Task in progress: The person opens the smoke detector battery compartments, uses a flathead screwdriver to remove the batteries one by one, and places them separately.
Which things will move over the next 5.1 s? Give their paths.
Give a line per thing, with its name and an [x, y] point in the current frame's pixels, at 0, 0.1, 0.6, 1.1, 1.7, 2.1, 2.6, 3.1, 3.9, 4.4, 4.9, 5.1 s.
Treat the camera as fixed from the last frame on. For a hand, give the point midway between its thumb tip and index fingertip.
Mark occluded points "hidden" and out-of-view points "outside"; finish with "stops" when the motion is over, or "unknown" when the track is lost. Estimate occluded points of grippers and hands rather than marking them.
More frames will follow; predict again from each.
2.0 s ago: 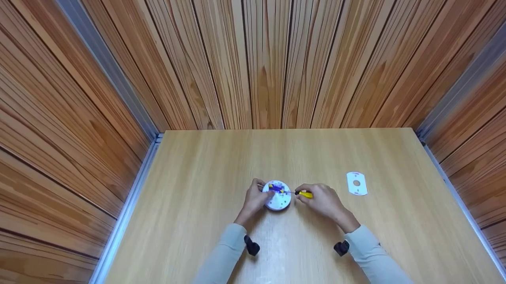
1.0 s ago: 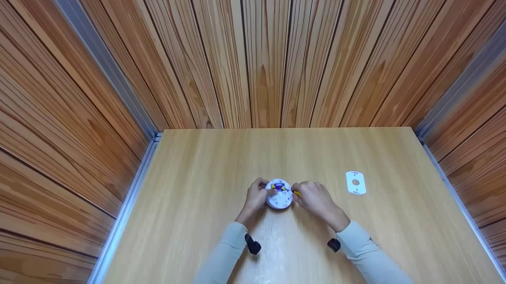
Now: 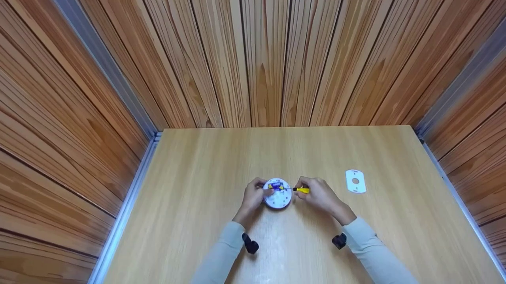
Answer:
yellow-handled screwdriver: [301, 190] [302, 189] [304, 190] [298, 191] [301, 188] [304, 188] [304, 188] [310, 181] [325, 173] [331, 172] [333, 176] [333, 178]
right hand: [299, 193] [299, 192] [300, 192] [296, 192] [298, 191] [301, 190] [301, 191] [308, 183] [326, 172] [333, 171] [337, 176] [337, 180]

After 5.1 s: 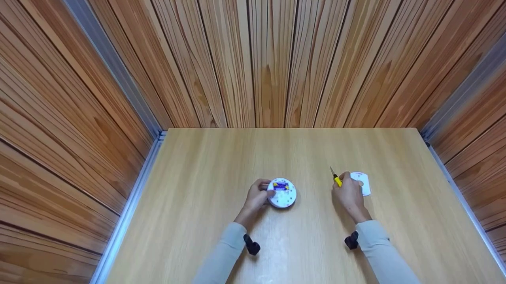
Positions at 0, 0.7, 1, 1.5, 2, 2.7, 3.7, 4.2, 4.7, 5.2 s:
right hand: [341, 182] [341, 186] [340, 186] [339, 179] [319, 173] [292, 174] [283, 182] stops

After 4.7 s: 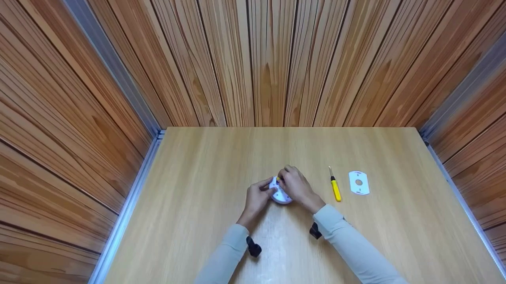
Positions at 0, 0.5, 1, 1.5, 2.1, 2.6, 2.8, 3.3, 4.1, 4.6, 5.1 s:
purple and yellow battery: [280, 179] [281, 179] [281, 177] [282, 175] [288, 168] [300, 161] [303, 159] [307, 157] [309, 160] [309, 164] [309, 166]
right hand: [283, 180] [283, 180] [285, 179] [285, 175] [291, 170] [302, 161] [305, 159] [310, 157] [312, 161] [313, 164] [314, 167]

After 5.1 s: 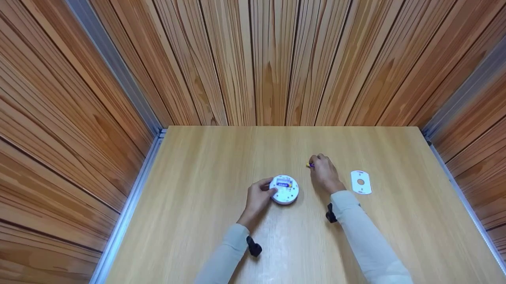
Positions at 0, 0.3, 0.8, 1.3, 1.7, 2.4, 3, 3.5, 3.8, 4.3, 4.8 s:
right hand: [315, 166] [314, 166] [314, 166] [316, 162] [314, 160] [303, 162] [290, 169] [285, 176] [285, 180] [286, 184] [287, 184]

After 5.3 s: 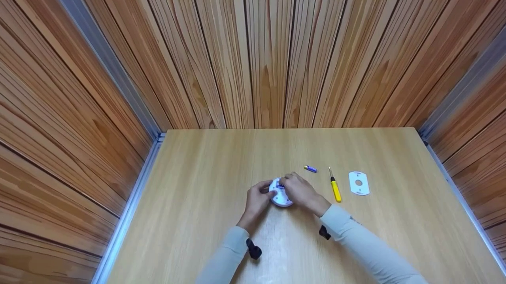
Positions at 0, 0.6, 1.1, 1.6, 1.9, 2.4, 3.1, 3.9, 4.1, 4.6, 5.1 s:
purple and yellow battery: [281, 185] [281, 185] [281, 185] [282, 184] [284, 184] [291, 175] [303, 162] [310, 160] [311, 161] [312, 165] [313, 166]
right hand: [286, 185] [287, 187] [287, 187] [287, 188] [287, 186] [293, 177] [306, 164] [314, 161] [316, 162] [319, 163] [319, 165]

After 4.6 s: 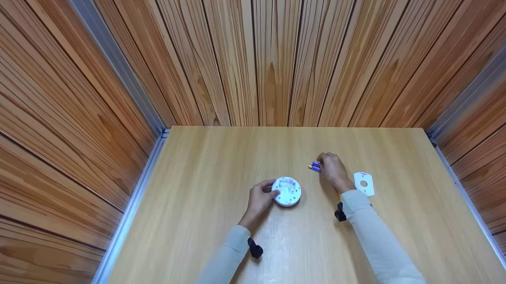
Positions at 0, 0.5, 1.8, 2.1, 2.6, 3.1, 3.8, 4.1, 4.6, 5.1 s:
right hand: [324, 163] [324, 165] [331, 164] [339, 166] [349, 167] [359, 172] [362, 179] stops

